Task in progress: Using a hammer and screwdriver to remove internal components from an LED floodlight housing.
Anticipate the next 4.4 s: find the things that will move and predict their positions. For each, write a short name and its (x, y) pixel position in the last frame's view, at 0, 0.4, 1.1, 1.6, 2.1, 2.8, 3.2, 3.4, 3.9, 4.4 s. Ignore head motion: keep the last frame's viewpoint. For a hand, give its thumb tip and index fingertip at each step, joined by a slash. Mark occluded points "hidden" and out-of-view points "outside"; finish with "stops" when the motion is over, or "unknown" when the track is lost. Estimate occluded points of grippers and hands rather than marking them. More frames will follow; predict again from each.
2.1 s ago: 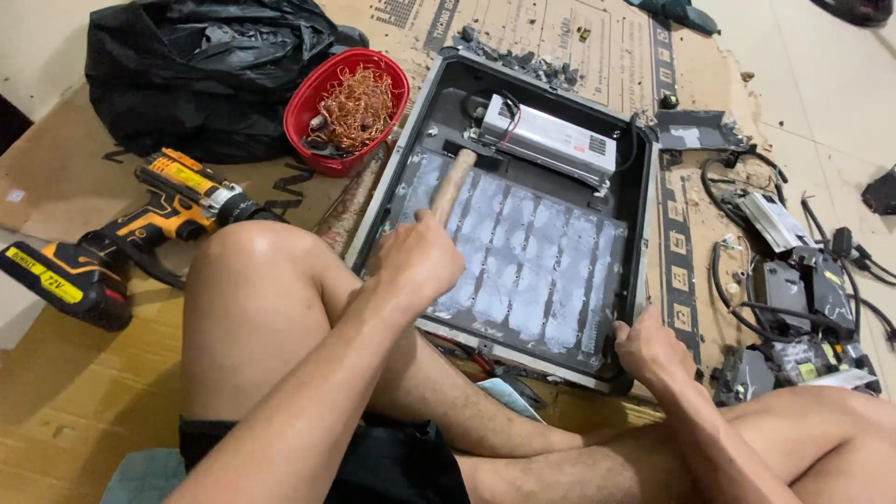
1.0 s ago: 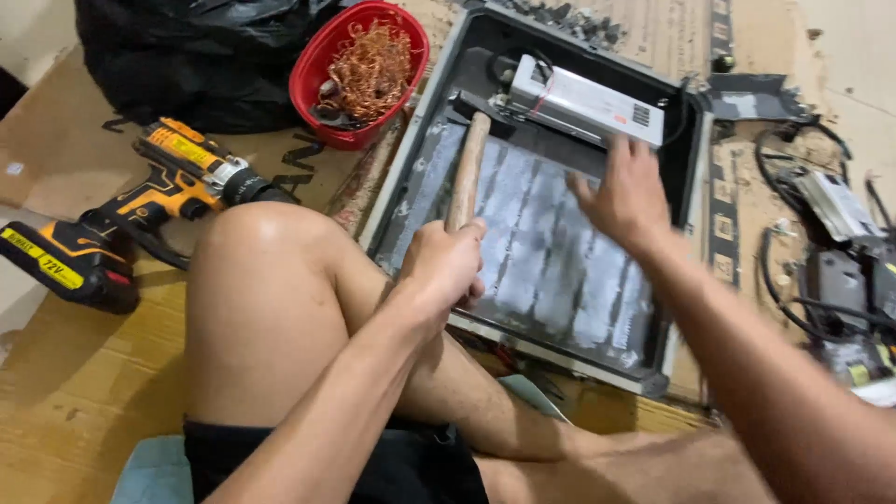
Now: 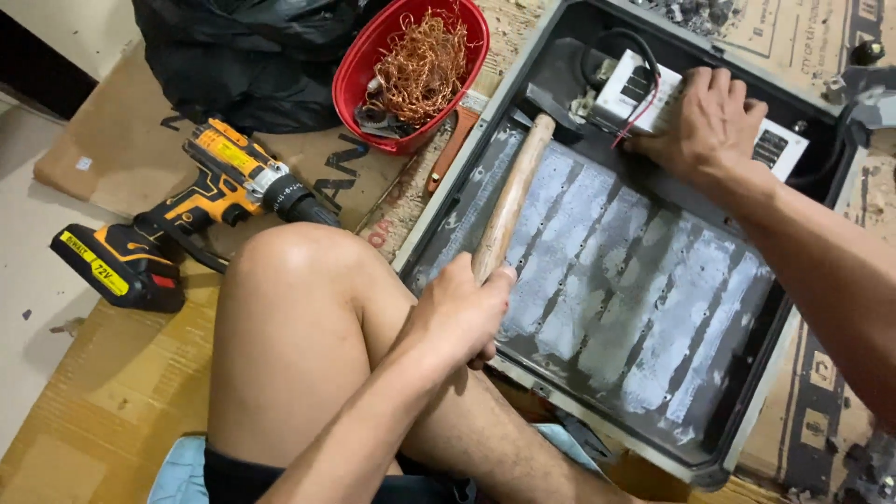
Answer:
wooden-handled hammer: (512, 196) (514, 203) (519, 206) (515, 209) (522, 215) (507, 214) (516, 217) (516, 210) (707, 113) (792, 133)
silver LED driver box: (696, 123) (707, 130) (706, 151) (704, 161) (713, 169) (698, 163) (699, 168) (712, 165) (738, 183) (771, 195)
left hand: (507, 267)/(497, 287) (508, 268)/(499, 295) (508, 276)/(495, 293) (506, 279)/(495, 300) (513, 282)/(496, 297) (502, 281)/(486, 296) (506, 284)/(495, 298) (506, 280)/(490, 294) (673, 151)/(647, 163) (775, 163)/(716, 176)
right hand: (631, 147)/(699, 82) (633, 151)/(700, 80) (660, 140)/(715, 106) (648, 157)/(705, 100) (652, 168)/(709, 112) (662, 171)/(698, 134) (659, 186)/(702, 122) (662, 167)/(708, 101) (667, 181)/(725, 140) (710, 230)/(749, 187)

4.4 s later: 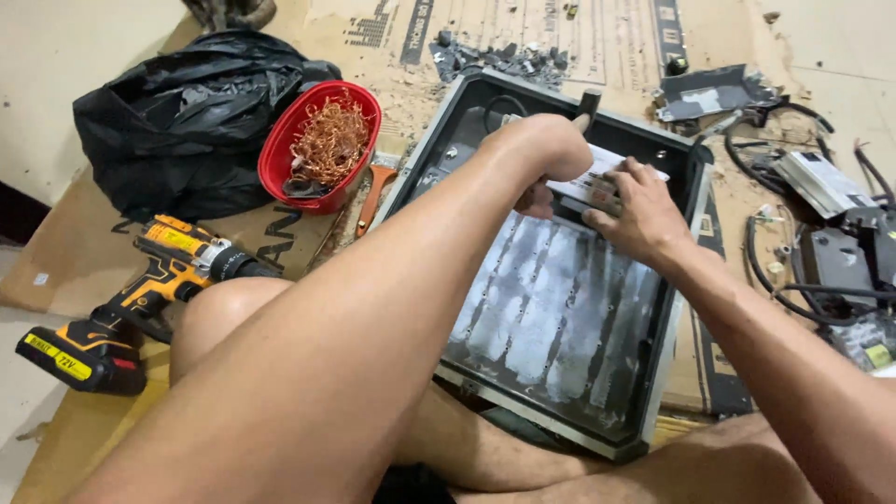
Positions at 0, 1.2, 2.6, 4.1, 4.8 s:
wooden-handled hammer: (578, 126) (556, 236) (586, 188) (568, 180) (581, 154)
silver LED driver box: (588, 171) (643, 183) stops
grey floodlight housing: (539, 259) (529, 262) (525, 263) (518, 263) (519, 259)
left hand: (570, 146)/(550, 166) (559, 323)/(533, 327) (580, 233)/(552, 232) (559, 240)/(546, 253) (562, 200)/(554, 202)
right hand: (587, 214)/(606, 176) (647, 315)/(664, 333) (648, 318)/(660, 336) (646, 308)/(647, 330) (643, 306)/(653, 324)

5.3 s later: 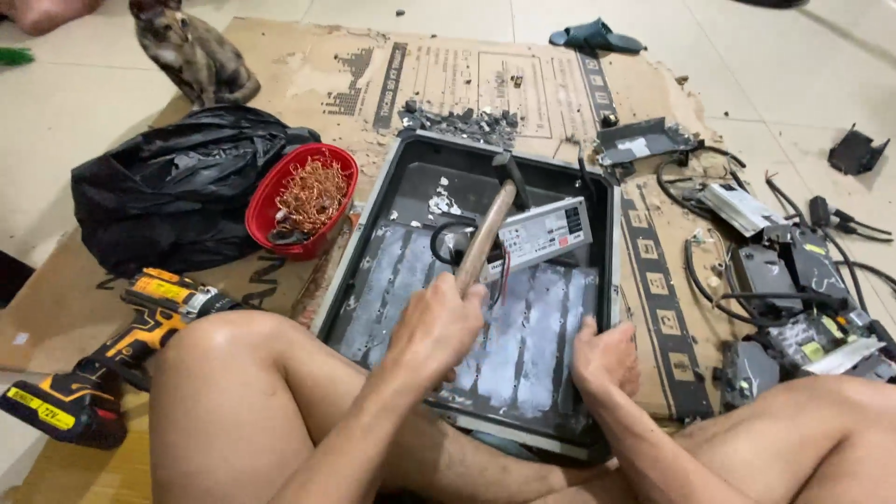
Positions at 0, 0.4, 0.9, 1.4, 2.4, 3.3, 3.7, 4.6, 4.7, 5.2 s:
wooden-handled hammer: (484, 238) (403, 246) (402, 254) (393, 257) (399, 262) (398, 261) (381, 248) (361, 251) (364, 245) (367, 232)
silver LED driver box: (529, 238) (521, 243) (564, 216) (523, 231) (776, 263) (683, 255) stops
grey floodlight housing: (476, 287) (483, 289) (483, 289) (483, 289) (483, 289) (483, 289) (513, 277) (504, 264) (506, 249) (508, 235)
left hand: (480, 298)/(466, 317) (400, 279)/(394, 306) (405, 296)/(390, 313) (399, 295)/(391, 321) (412, 309)/(396, 323) (411, 314)/(398, 318) (395, 309)/(384, 312) (363, 314)/(351, 308) (364, 303)/(358, 310) (367, 295)/(360, 296)
right hand: (587, 322)/(610, 337) (536, 282)/(507, 197) (552, 255)/(585, 195) (532, 269)/(517, 214) (858, 210)/(825, 230) (601, 265)/(638, 274) (612, 264)/(636, 269) (463, 385)/(449, 352) (474, 373)/(461, 335) (497, 337)/(506, 330)

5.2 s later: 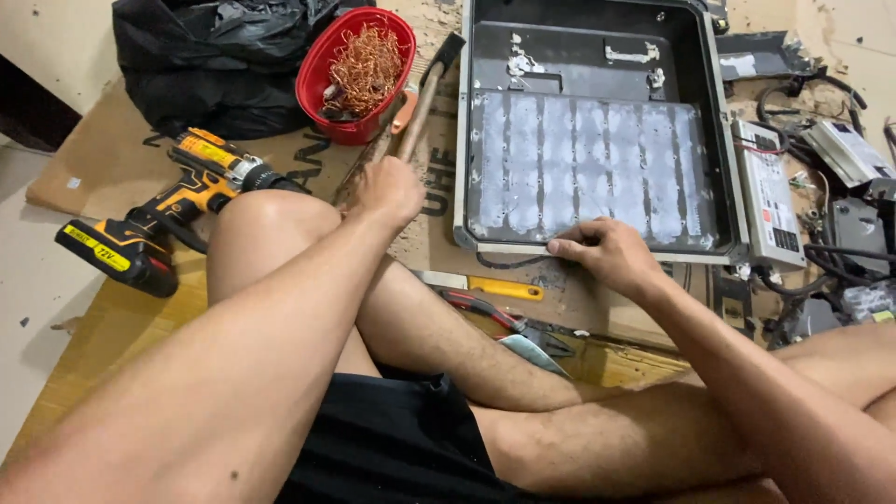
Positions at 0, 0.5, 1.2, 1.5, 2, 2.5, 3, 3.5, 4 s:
wooden-handled hammer: (417, 119) (411, 158) (411, 158) (411, 158) (463, 88) (498, 145) stops
grey floodlight housing: (594, 123) (592, 139) (597, 128) (604, 124) (610, 125) (613, 126) (611, 127) (611, 124) (618, 127)
yellow and red screwdriver: hidden hidden hidden hidden (475, 130) (427, 264) (444, 225) (493, 257) (479, 270)
left hand: (415, 183)/(406, 185) (482, 300)/(481, 293) (366, 196)/(356, 198) (374, 199)/(367, 204) (450, 167)/(450, 173) (429, 281)/(431, 283) (460, 205)/(443, 221) (488, 277)/(449, 289) (480, 303)/(479, 277)
right hand: (545, 247)/(555, 243) (547, 246)/(555, 234) (540, 248)/(551, 242) (539, 246)/(552, 247) (542, 234)/(559, 246) (496, 251)/(500, 244) (501, 244)/(506, 242) (507, 244)/(507, 243) (522, 254)/(541, 246)

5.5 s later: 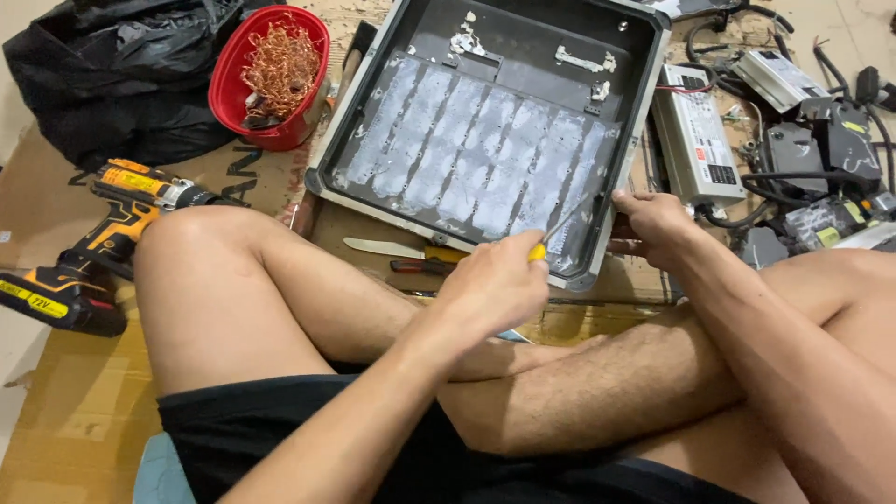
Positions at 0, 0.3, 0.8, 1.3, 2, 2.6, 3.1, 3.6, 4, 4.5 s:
grey floodlight housing: (493, 123) (492, 119) (492, 123) (485, 127) (489, 121) (487, 124) (487, 105) (476, 93) (509, 20) outside
yellow and red screwdriver: (540, 246) (566, 213) (487, 227) (365, 214) (363, 210) (360, 209) (335, 213) (369, 210) stops
left hand: (542, 265)/(549, 242) (555, 251)/(563, 211) (490, 250)/(487, 215) (392, 211)/(375, 201) (390, 206)/(373, 197) (390, 205)/(372, 194) (379, 221)/(336, 195) (427, 129)/(386, 132) outside (523, 50)/outside
right hand: (614, 188)/(623, 197) (612, 189)/(617, 199) (605, 191)/(622, 196) (459, 285)/(451, 227) (469, 260)/(482, 245) (495, 265)/(501, 247) (526, 218)/(541, 206) (512, 198)/(528, 201) (417, 113)/(432, 132) outside

